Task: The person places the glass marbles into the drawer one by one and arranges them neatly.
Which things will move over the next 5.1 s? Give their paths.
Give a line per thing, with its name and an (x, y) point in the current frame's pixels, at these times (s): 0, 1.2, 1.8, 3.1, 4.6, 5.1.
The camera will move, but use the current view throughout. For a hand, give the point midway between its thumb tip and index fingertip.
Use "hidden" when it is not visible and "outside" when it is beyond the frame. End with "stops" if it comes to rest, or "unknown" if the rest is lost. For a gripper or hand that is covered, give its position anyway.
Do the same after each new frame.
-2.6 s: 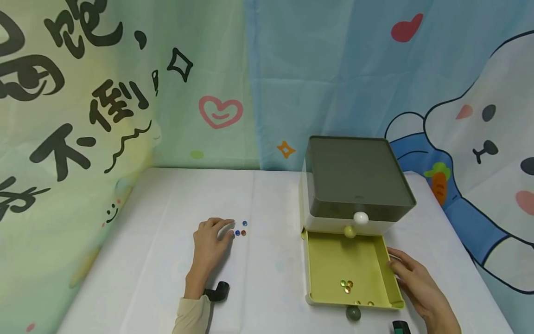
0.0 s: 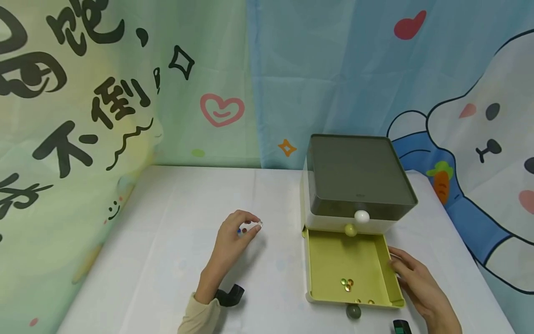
clear glass marble: (259, 224) (324, 245) (343, 261) (337, 262) (338, 282) (338, 282)
left hand: (267, 222) (329, 244) (347, 258) (343, 258) (301, 250) (281, 239)

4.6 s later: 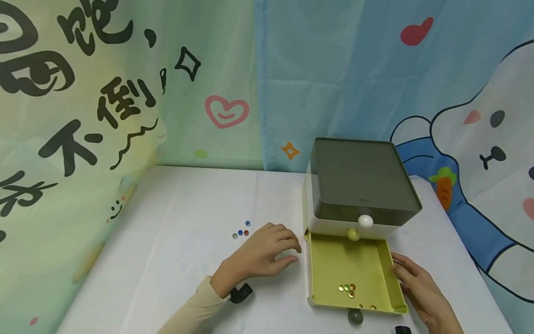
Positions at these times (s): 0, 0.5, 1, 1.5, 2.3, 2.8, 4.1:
dark blue glass marble: (240, 233) (240, 233) (240, 233) (240, 233) (239, 231) (239, 228) (296, 241)
left hand: (303, 253) (283, 242) (260, 230) (250, 228) (249, 231) (248, 227) (303, 241)

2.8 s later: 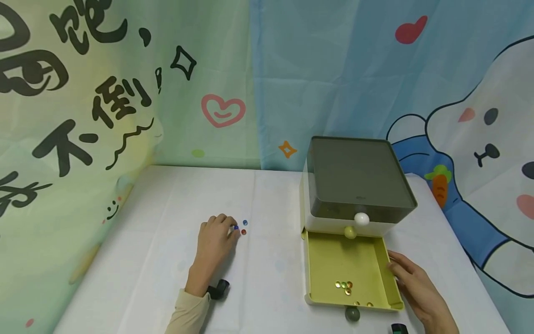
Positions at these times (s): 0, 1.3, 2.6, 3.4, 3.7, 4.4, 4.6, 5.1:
dark blue glass marble: (236, 227) (293, 240) (344, 262) (346, 263) (349, 265) (348, 266) (350, 269) (354, 282)
left hand: (245, 227) (300, 239) (349, 261) (352, 263) (355, 264) (354, 266) (356, 265) (343, 256)

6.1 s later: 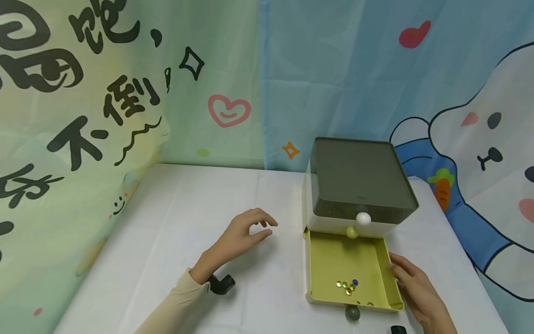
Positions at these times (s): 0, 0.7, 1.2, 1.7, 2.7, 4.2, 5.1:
greenish clear glass marble: (235, 233) (235, 233) (235, 233) (234, 231) (246, 227) (310, 235) (325, 241)
left hand: (281, 227) (246, 224) (245, 228) (244, 231) (253, 226) (316, 238) (330, 244)

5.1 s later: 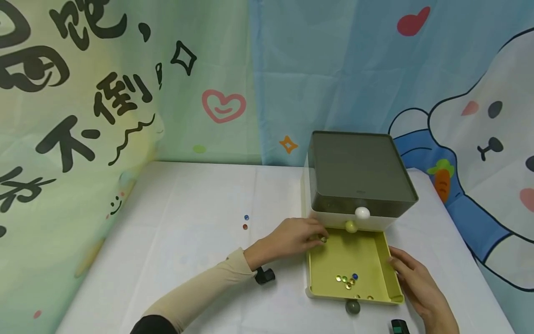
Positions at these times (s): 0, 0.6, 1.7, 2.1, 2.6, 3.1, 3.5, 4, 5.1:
greenish clear glass marble: (323, 239) (324, 242) (320, 246) (321, 249) (341, 275) stops
left hand: (329, 240) (329, 243) (324, 247) (324, 247) (328, 245) (323, 238) (308, 230) (283, 224) (244, 217)

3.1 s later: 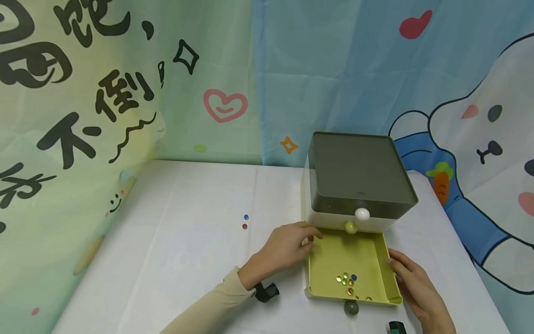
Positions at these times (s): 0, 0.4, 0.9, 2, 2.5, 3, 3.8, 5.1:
left hand: (323, 238) (308, 230) (283, 224) (244, 216) (244, 218) (245, 222) (253, 218) (253, 212)

